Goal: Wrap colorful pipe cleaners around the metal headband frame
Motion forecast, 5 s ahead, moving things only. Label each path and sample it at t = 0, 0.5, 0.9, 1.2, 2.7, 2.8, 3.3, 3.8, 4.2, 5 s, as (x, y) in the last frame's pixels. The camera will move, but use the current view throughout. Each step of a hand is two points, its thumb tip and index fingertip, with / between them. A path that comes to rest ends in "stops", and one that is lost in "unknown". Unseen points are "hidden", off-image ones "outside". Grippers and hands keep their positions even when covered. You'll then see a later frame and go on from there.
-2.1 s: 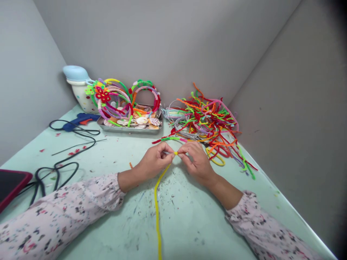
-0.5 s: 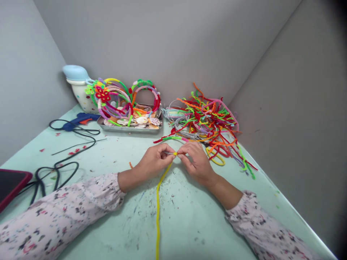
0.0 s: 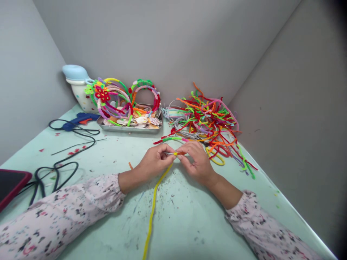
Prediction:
metal headband partly wrapped in colorful pipe cleaners: (182, 142) (182, 142) (182, 143) (182, 142) (186, 147) (187, 146) (185, 154) (192, 162) (199, 162) (188, 186)
yellow pipe cleaner: (153, 206) (156, 206) (157, 206) (159, 206) (155, 201) (148, 198) (104, 141) (138, 107) (162, 118) (155, 127)
left hand: (176, 157)/(175, 157) (176, 156)/(176, 156) (175, 156)/(176, 156) (174, 156)/(175, 156) (173, 148)/(175, 145) (172, 146)/(174, 143) (169, 135)/(168, 133) (169, 140)/(168, 129) (159, 134)/(161, 131) (171, 150)/(174, 148)
right hand: (180, 156)/(177, 154) (179, 156)/(176, 154) (179, 156)/(177, 154) (179, 156)/(177, 154) (185, 150)/(182, 144) (187, 148)/(184, 142) (189, 147)/(186, 138) (196, 143)/(193, 131) (201, 138)/(196, 133) (180, 152)/(179, 149)

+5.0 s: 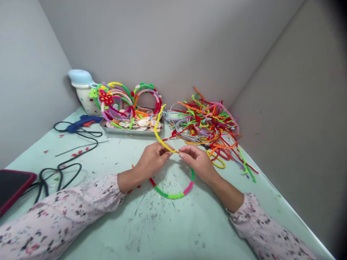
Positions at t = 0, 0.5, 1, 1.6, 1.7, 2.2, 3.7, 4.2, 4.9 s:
metal headband partly wrapped in colorful pipe cleaners: (189, 188) (191, 192) (195, 196) (201, 193) (202, 192) (197, 189) (173, 197) (184, 196) (184, 193)
yellow pipe cleaner: (156, 129) (155, 131) (160, 133) (168, 134) (167, 134) (168, 130) (171, 124) (167, 122) (171, 122)
left hand: (171, 152)/(175, 151) (171, 156)/(179, 155) (170, 159)/(177, 160) (169, 161)/(173, 164) (169, 162)/(173, 164) (176, 157)/(171, 141) (174, 154)/(172, 159) stops
right hand: (181, 154)/(180, 152) (182, 156)/(175, 155) (179, 158)/(176, 159) (180, 161)/(176, 162) (180, 161)/(176, 162) (183, 154)/(180, 154) (178, 156)/(174, 156) stops

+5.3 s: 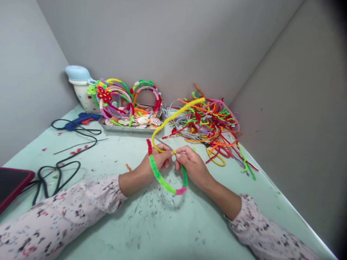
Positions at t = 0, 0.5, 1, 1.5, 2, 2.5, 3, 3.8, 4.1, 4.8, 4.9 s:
metal headband partly wrapped in colorful pipe cleaners: (181, 191) (186, 190) (190, 186) (198, 181) (210, 173) (221, 163) (223, 161) (224, 160) (226, 160) stops
yellow pipe cleaner: (168, 121) (149, 122) (155, 118) (152, 116) (153, 115) (155, 115) (156, 115) (150, 118) (156, 116) stops
left hand: (173, 153)/(171, 154) (172, 154)/(170, 155) (172, 154)/(171, 157) (172, 155)/(170, 157) (173, 156)/(172, 157) (175, 157)/(174, 159) (176, 158)/(175, 159) (179, 153)/(178, 154) (180, 154)/(180, 154) (181, 156)/(180, 157) (180, 156)/(180, 158)
right hand: (177, 154)/(176, 155) (177, 155)/(177, 156) (178, 154)/(177, 157) (178, 155)/(178, 158) (179, 156)/(180, 159) (181, 158)/(183, 161) (182, 159)/(183, 161) (182, 156)/(183, 158) (183, 157)/(183, 158) stops

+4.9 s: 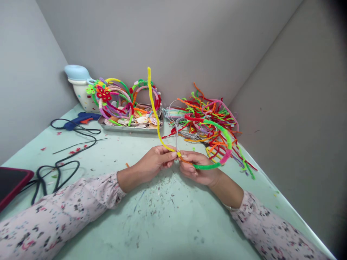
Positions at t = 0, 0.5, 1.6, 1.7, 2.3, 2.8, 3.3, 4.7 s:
metal headband partly wrapped in colorful pipe cleaners: (226, 157) (225, 156) (220, 169) (216, 171) (199, 187) (193, 194) (194, 192) (194, 188)
yellow pipe cleaner: (155, 113) (151, 117) (155, 118) (154, 120) (151, 131) (152, 135) (151, 142) (150, 144)
left hand: (180, 154)/(179, 156) (179, 157)/(179, 156) (178, 152)/(176, 153) (178, 152)/(175, 154) (174, 156)/(172, 156) (175, 156)/(173, 157) (173, 157)/(171, 158) (171, 156)/(171, 157)

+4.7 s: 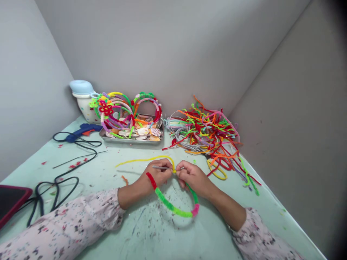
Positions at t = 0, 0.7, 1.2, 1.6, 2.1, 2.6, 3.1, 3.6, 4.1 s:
metal headband partly wrapped in colorful pipe cleaners: (195, 209) (194, 211) (198, 208) (198, 206) (200, 205) (200, 204) (191, 213) (174, 214) (171, 213)
yellow pipe cleaner: (150, 160) (151, 156) (149, 161) (148, 158) (146, 171) (145, 186) (145, 184) (145, 174) (144, 166)
left hand: (172, 172)/(171, 173) (173, 170)/(172, 169) (171, 172)/(172, 172) (172, 171)/(172, 170) (171, 171)/(172, 171) (175, 171)/(172, 173) (178, 170)/(171, 169) (178, 168)/(172, 176) (173, 165)/(172, 172)
right hand: (178, 174)/(178, 174) (177, 172)/(175, 171) (178, 173)/(176, 173) (178, 173)/(176, 172) (178, 173)/(174, 173) (179, 174)/(175, 174) (178, 171)/(174, 169) (178, 170)/(175, 166) (178, 170)/(175, 166)

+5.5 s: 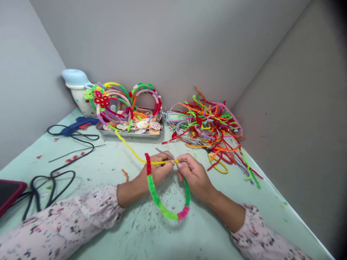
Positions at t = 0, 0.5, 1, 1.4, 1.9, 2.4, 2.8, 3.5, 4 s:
metal headband partly wrapped in colorful pipe cleaners: (183, 213) (176, 208) (183, 209) (187, 204) (191, 206) (167, 205) (172, 209) (203, 206) (191, 206)
yellow pipe cleaner: (138, 157) (137, 152) (140, 151) (142, 149) (143, 149) (143, 147) (144, 148) stops
left hand: (173, 162)/(174, 168) (174, 161)/(174, 161) (173, 162)/(171, 163) (175, 160)/(173, 163) (174, 163)/(173, 163) (175, 161)/(173, 163) (174, 161)/(172, 163) (175, 163)/(174, 166) (176, 163)/(173, 166)

